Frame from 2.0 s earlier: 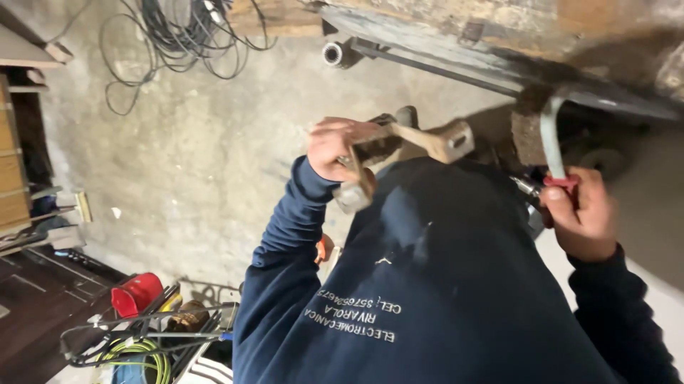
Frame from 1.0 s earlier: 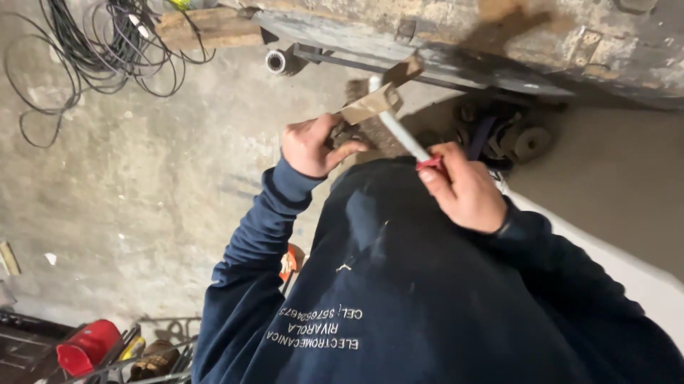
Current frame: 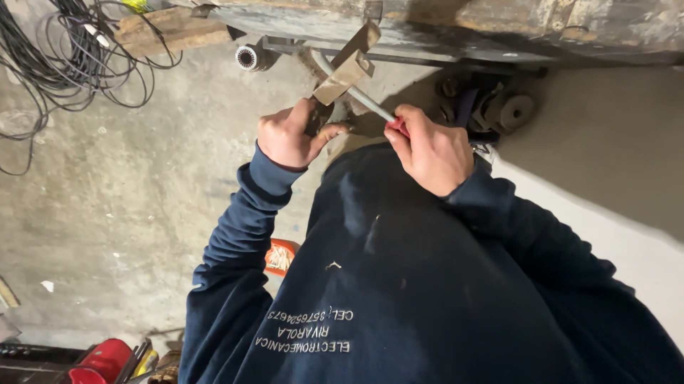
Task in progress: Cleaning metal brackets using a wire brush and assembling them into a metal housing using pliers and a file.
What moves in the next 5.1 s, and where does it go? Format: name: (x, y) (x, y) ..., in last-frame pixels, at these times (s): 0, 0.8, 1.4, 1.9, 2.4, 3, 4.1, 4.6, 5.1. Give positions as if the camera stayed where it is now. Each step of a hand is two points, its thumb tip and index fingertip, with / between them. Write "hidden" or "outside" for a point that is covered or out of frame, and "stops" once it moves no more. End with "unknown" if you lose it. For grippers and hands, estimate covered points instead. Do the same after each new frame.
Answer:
metal housing with U-shaped bracket: (326, 100) (373, 124) (311, 91) (313, 97) (321, 156) (326, 168) (353, 164) (341, 166) (314, 174)
wire brush with red handle: (370, 105) (381, 95) (371, 135) (388, 137) (453, 147) (445, 146) (481, 18) hidden hidden
left hand: (345, 129)/(313, 110) (385, 157)/(363, 132) (326, 112)/(305, 92) (325, 124)/(301, 109) (327, 206)/(310, 162) (341, 194)/(309, 171) (330, 151)/(328, 163) (320, 155)/(318, 161) (330, 196)/(314, 162)
right hand: (388, 130)/(399, 113) (416, 146)/(425, 132) (412, 160)/(418, 145) (423, 173)/(430, 154) (472, 184)/(477, 160) (461, 182)/(468, 158) (481, 27)/(488, 11) (477, 46)/(478, 43) unknown

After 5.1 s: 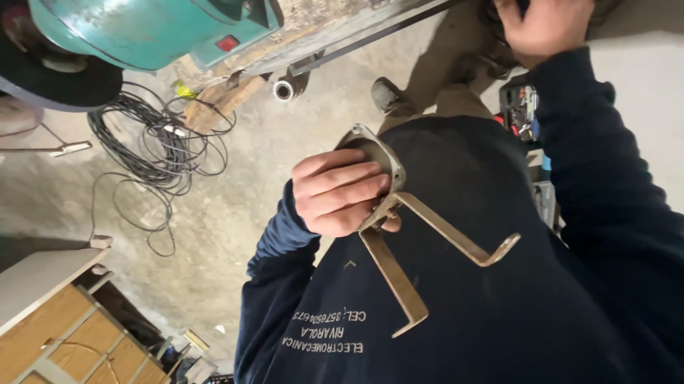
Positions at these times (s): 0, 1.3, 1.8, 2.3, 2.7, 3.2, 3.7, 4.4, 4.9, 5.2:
metal housing with U-shaped bracket: (383, 205) (363, 113) (362, 116) (382, 140) (466, 138) (516, 209) (472, 197) (445, 181) (418, 213) (429, 219)
left hand: (407, 218)/(378, 195) (346, 148)/(350, 123) (351, 154)/(350, 126) (372, 149)/(370, 141) (459, 155)/(448, 125) (509, 219)/(505, 204) (474, 205)/(467, 200) (446, 188)/(438, 180) (422, 224)/(414, 212) (431, 232)/(424, 218)

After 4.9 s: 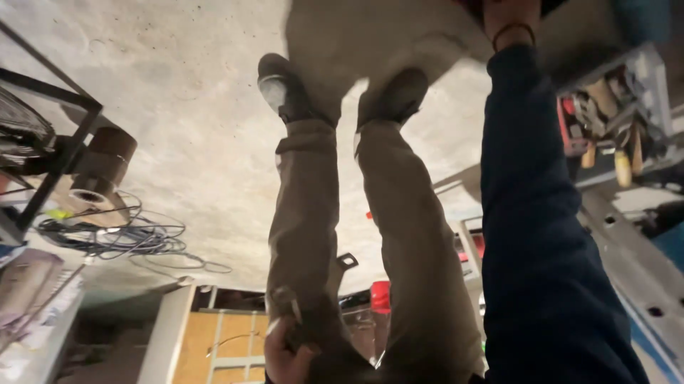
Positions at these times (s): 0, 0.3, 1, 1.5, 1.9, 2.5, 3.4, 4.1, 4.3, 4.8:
metal housing with U-shaped bracket: (305, 318) (322, 327) outside outside outside outside hidden hidden hidden hidden
left hand: (311, 347)/(298, 322) (324, 364)/(309, 338) outside outside outside outside outside outside outside outside

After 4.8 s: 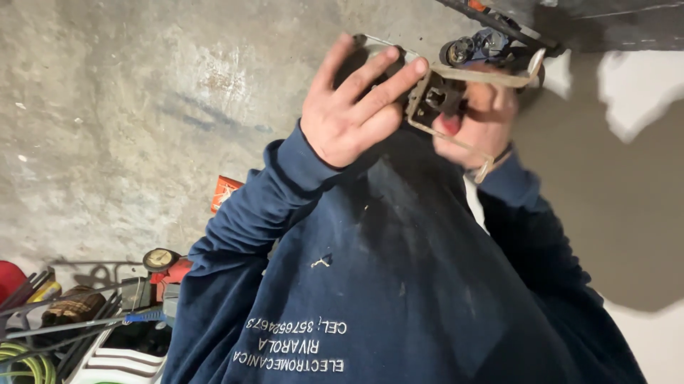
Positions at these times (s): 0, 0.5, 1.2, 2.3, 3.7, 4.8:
metal housing with U-shaped bracket: (415, 94) (393, 105) (398, 117) (375, 121) (395, 143) (393, 138)
red-handled pliers: (448, 110) (455, 143) (448, 152) (472, 119) (468, 179) (517, 111)
left hand: (376, 110)/(373, 112) (364, 111)/(357, 116) (361, 120)/(358, 122) (370, 132)/(371, 122) (380, 164)/(387, 140) (380, 156)/(389, 142)
right hand: (446, 112)/(463, 70) (468, 187)/(432, 135) (473, 195)/(422, 168) (494, 118)/(490, 92) (481, 189)/(469, 191) (548, 110)/(552, 97)

